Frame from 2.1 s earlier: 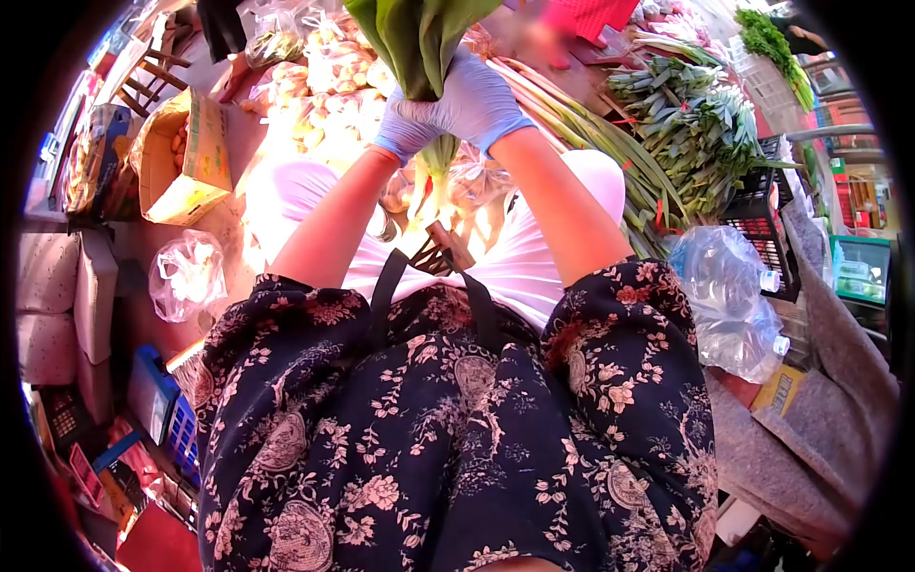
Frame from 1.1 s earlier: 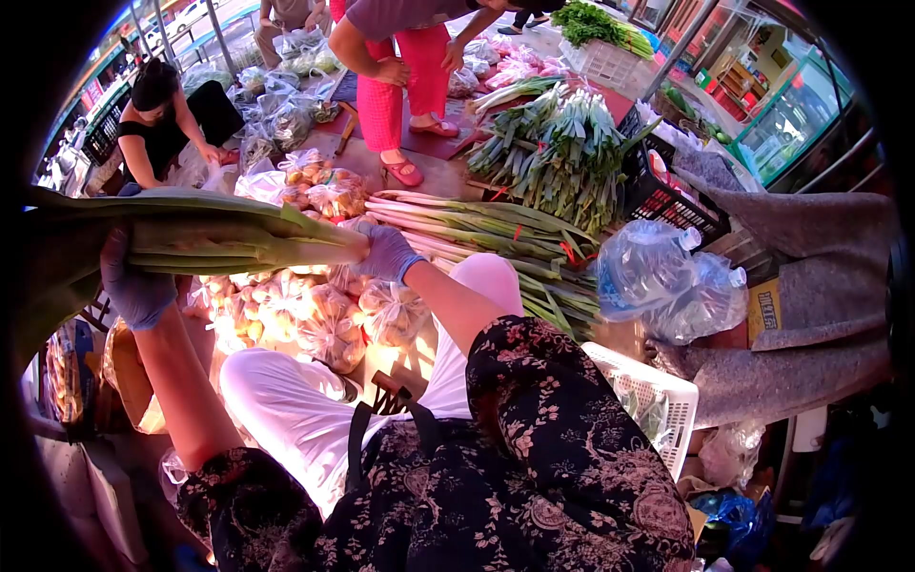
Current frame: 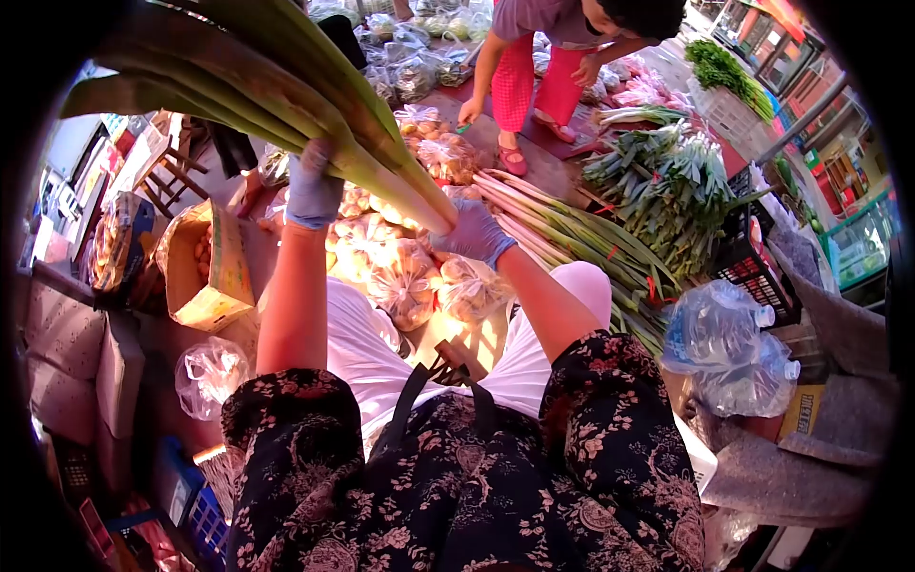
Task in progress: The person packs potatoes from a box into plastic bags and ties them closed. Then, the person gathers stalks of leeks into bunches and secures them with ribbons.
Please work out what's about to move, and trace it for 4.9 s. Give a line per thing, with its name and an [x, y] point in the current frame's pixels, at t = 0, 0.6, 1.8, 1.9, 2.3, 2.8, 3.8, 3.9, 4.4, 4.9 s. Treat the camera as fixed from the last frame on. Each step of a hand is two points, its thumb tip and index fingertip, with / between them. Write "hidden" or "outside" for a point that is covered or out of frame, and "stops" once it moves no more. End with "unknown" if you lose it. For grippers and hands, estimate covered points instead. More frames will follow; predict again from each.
bunch of leeks: [322, 122] [315, 153] [415, 123] [421, 126] [428, 136] [416, 133] [434, 128] [418, 124] [385, 122] [405, 127]
single leek: hidden hidden [534, 280] [534, 280] [532, 290] [548, 316] [544, 287] [543, 285] [529, 245] [534, 273]
left hand: [311, 144]/[317, 107] [322, 159]/[330, 127] [432, 121]/[420, 111] [438, 124]/[424, 115] [442, 136]/[431, 125] [431, 135]/[422, 124] [448, 131]/[440, 120] [434, 126]/[426, 117] [403, 124]/[396, 113] [418, 128]/[411, 118]
right hand: [433, 237]/[440, 221] [429, 278]/[425, 260] [539, 243]/[544, 243] [534, 269]/[537, 271] [534, 289]/[534, 292] [560, 305]/[558, 306] [554, 283]/[548, 285] [553, 282]/[547, 283] [531, 234]/[525, 234] [533, 268]/[526, 270]

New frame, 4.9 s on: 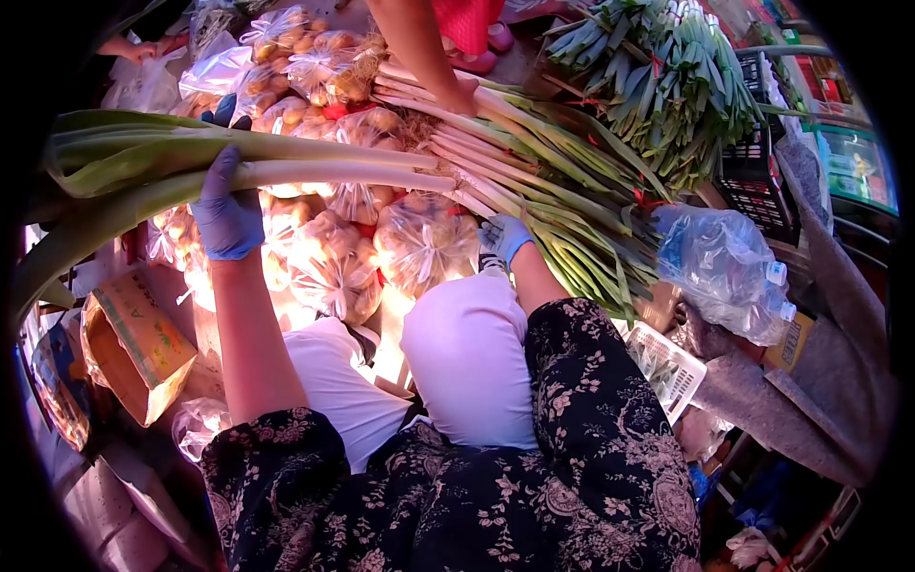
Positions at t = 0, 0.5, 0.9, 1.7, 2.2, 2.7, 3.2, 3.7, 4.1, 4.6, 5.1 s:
bunch of leeks: [207, 160] [262, 136] [277, 128] [147, 196] [127, 243] [157, 204] [184, 179] [208, 159] [228, 155] [218, 191] [181, 228]
single leek: [500, 222] [513, 227] [514, 224] [460, 111] [221, 134] [180, 174] hidden hidden hidden hidden hidden
single leek: hidden hidden hidden hidden hidden hidden hidden hidden [522, 182] [532, 185] [515, 150]
left hand: [229, 150]/[214, 121] [289, 129]/[265, 99] [302, 124]/[285, 95] [179, 193]/[157, 157] [149, 236]/[133, 203] [176, 211]/[169, 176] [219, 173]/[198, 155] [242, 141]/[207, 120] [259, 141]/[229, 118] [244, 184]/[212, 154] [214, 213]/[180, 175]
right hand: [498, 214]/[488, 218] [518, 212]/[508, 214] [528, 207]/[516, 212] [490, 119]/[488, 108] [243, 177]/[252, 155] [236, 219]/[242, 194] [247, 211]/[249, 194] [517, 112]/[507, 112] [533, 173]/[521, 176] [545, 172]/[533, 179] [526, 150]/[513, 138]

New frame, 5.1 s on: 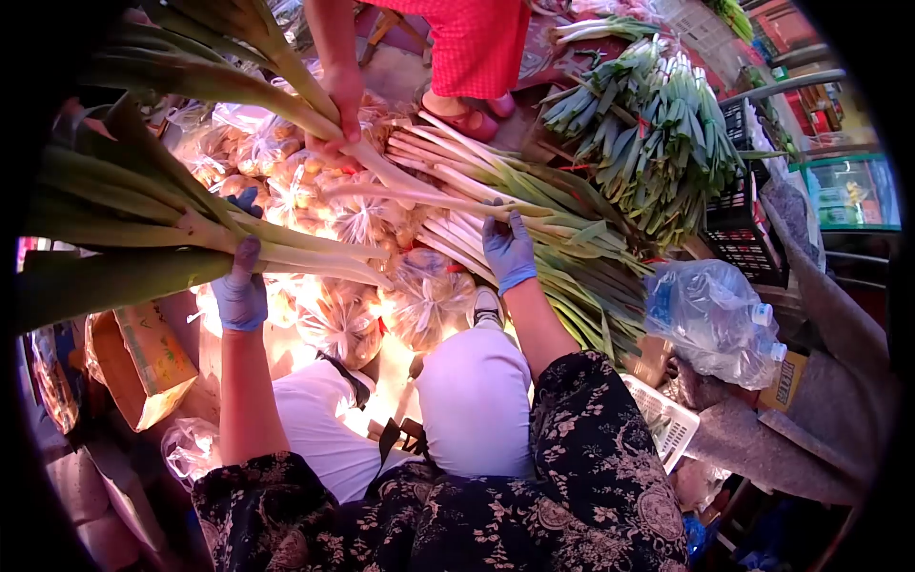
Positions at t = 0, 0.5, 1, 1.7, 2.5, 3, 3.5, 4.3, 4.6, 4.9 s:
bunch of leeks: [222, 243] [207, 241] [178, 256] [235, 212] [270, 242] [285, 225] [281, 210] [443, 202] [426, 239] [420, 243]
single leek: [508, 212] [577, 239] [578, 182] [221, 195] hidden hidden hidden hidden hidden hidden
left hand: [253, 236]/[224, 199] [192, 318]/[168, 267] [166, 321]/[155, 269] [191, 296]/[189, 239] [211, 290]/[210, 258] [232, 301]/[244, 245] [249, 267]/[249, 231] [467, 214]/[468, 178] [434, 245]/[447, 206] [421, 251]/[421, 217]
right hand: [517, 212]/[506, 202] [545, 226]/[540, 203] [570, 206]/[582, 178] [225, 238]/[230, 193] [246, 347]/[232, 304] [258, 294]/[254, 253] [265, 309]/[256, 230] [447, 220]/[424, 217] [418, 252]/[405, 254] [425, 255]/[417, 264]

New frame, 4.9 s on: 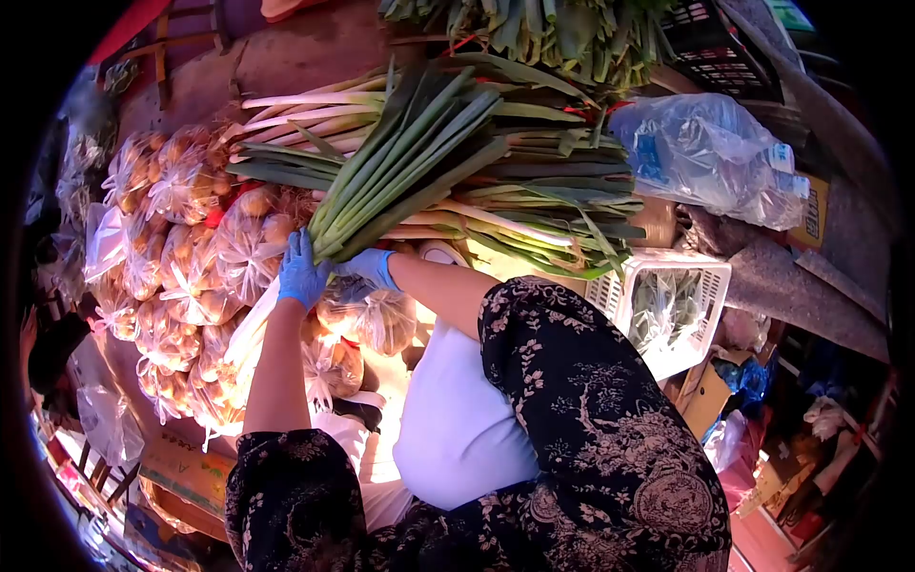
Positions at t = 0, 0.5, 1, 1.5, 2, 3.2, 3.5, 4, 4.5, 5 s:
red ribbon: [608, 112] [608, 112] [595, 117] [602, 133] [458, 176] [315, 490] [309, 487] [307, 498] [271, 534] [266, 518]
left hand: [326, 265]/[302, 230] [487, 244]/[487, 226] [495, 187]/[496, 182] [510, 175]/[516, 182] [477, 168]/[491, 178] [290, 533]/[277, 518] [300, 552]/[287, 541] outside/[296, 570] [281, 571]/[275, 560] [270, 545]/[257, 532]
right hand: [331, 271]/[331, 283] [548, 261]/[536, 258] [578, 127]/[583, 108] [591, 165]/[588, 162] [509, 294]/[502, 294] [619, 466]/[557, 467] [650, 432]/[606, 429] [672, 431]/[651, 421] [538, 486]/[491, 457] [688, 435]/[643, 406]

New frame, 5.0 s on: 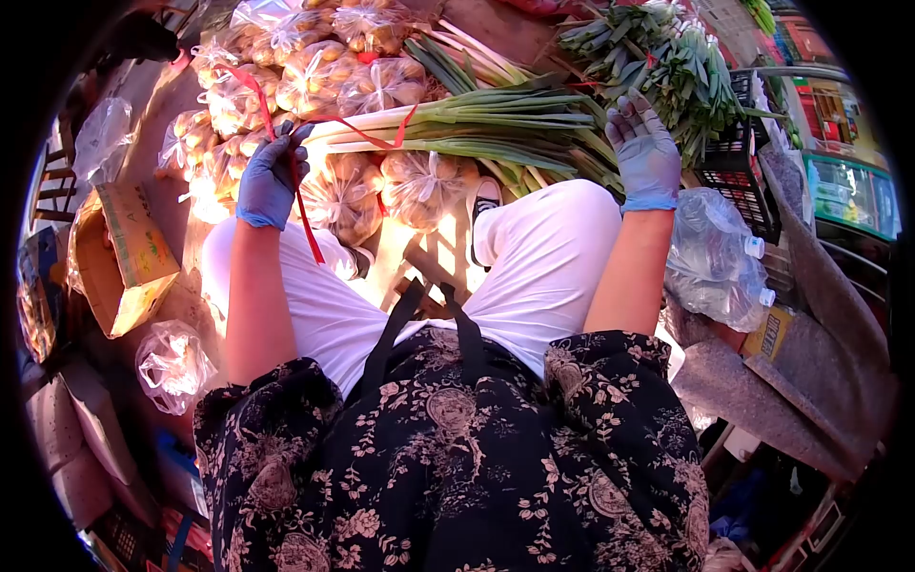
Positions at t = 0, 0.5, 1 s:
red ribbon: [315, 123] [423, 112] [471, 138]
left hand: [283, 141]/[291, 126] [425, 136]/[426, 127] [469, 163]/[479, 164]
right hand: [649, 112]/[630, 95] [580, 180]/[567, 177] [528, 165]/[521, 174]

